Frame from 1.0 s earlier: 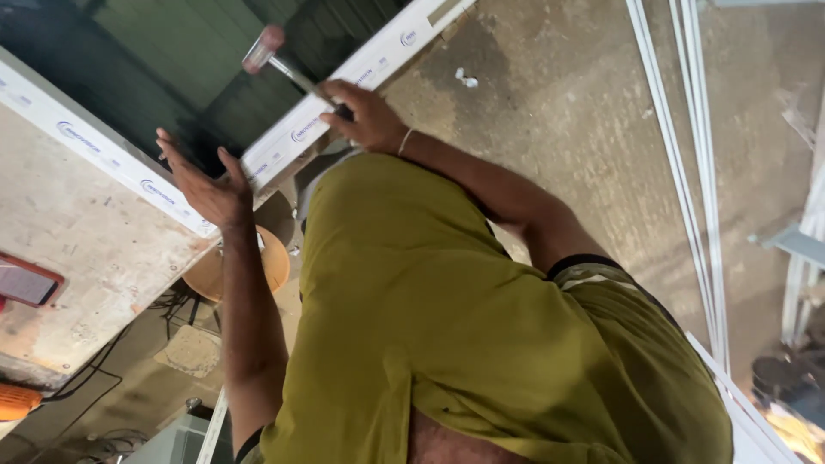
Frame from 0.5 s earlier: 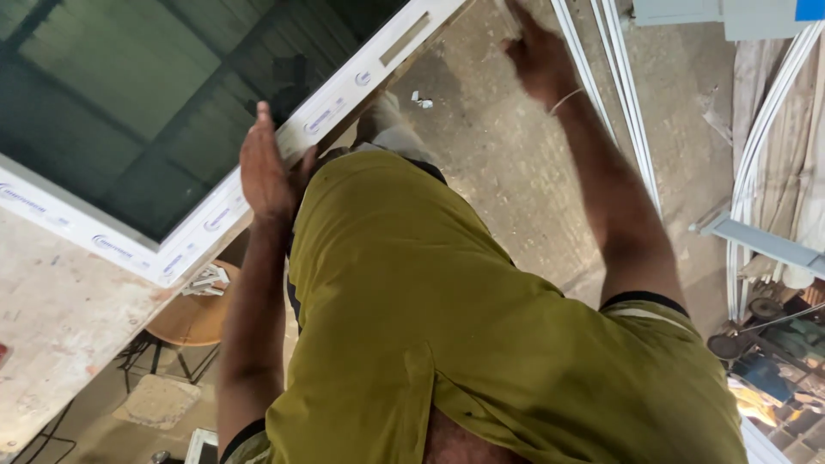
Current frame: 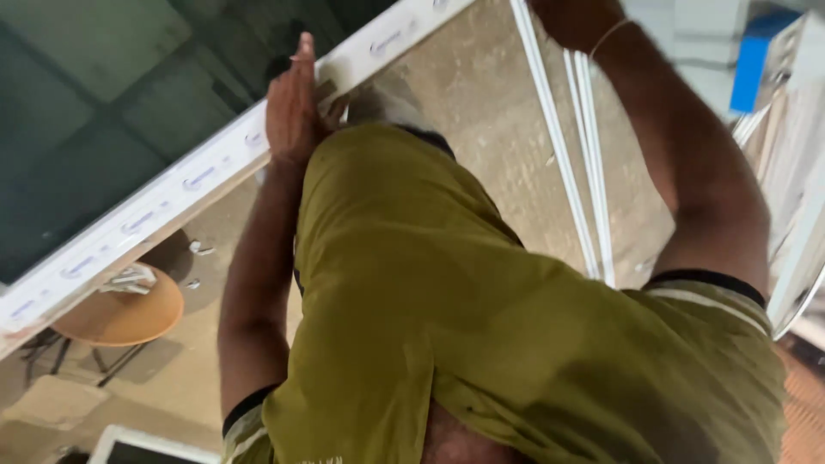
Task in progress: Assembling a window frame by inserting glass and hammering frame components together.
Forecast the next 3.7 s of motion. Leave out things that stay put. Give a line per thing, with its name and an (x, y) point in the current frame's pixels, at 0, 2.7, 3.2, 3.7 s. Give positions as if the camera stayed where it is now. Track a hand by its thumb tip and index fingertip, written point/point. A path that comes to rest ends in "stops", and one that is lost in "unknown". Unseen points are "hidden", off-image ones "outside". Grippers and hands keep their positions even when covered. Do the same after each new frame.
left hand: (345, 102)/(300, 46) (372, 75)/(330, 26) (376, 74)/(337, 30) (378, 75)/(333, 24)

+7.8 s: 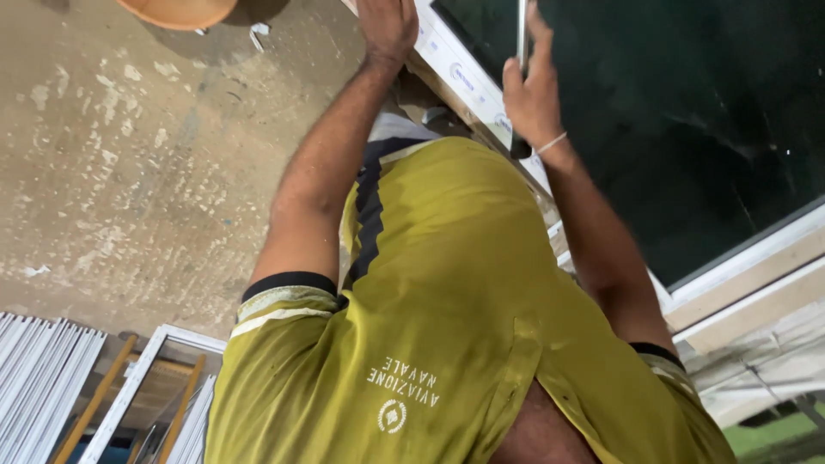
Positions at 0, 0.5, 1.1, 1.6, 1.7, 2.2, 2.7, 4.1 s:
mallet with red head and black grip: (522, 54) outside outside stops
cigarette: hidden hidden (468, 6) hidden hidden hidden hidden (670, 302)
left hand: outside/(402, 0) (346, 16)/outside (465, 42)/outside outside outside (633, 427)/(695, 419) (443, 166)/(445, 156) (531, 160)/(559, 140)
right hand: (503, 65)/(517, 12) outside (521, 71)/(524, 55) (567, 162)/(570, 151) (576, 176)/(579, 165) (627, 256)/(633, 248) outside (661, 304)/(682, 299)

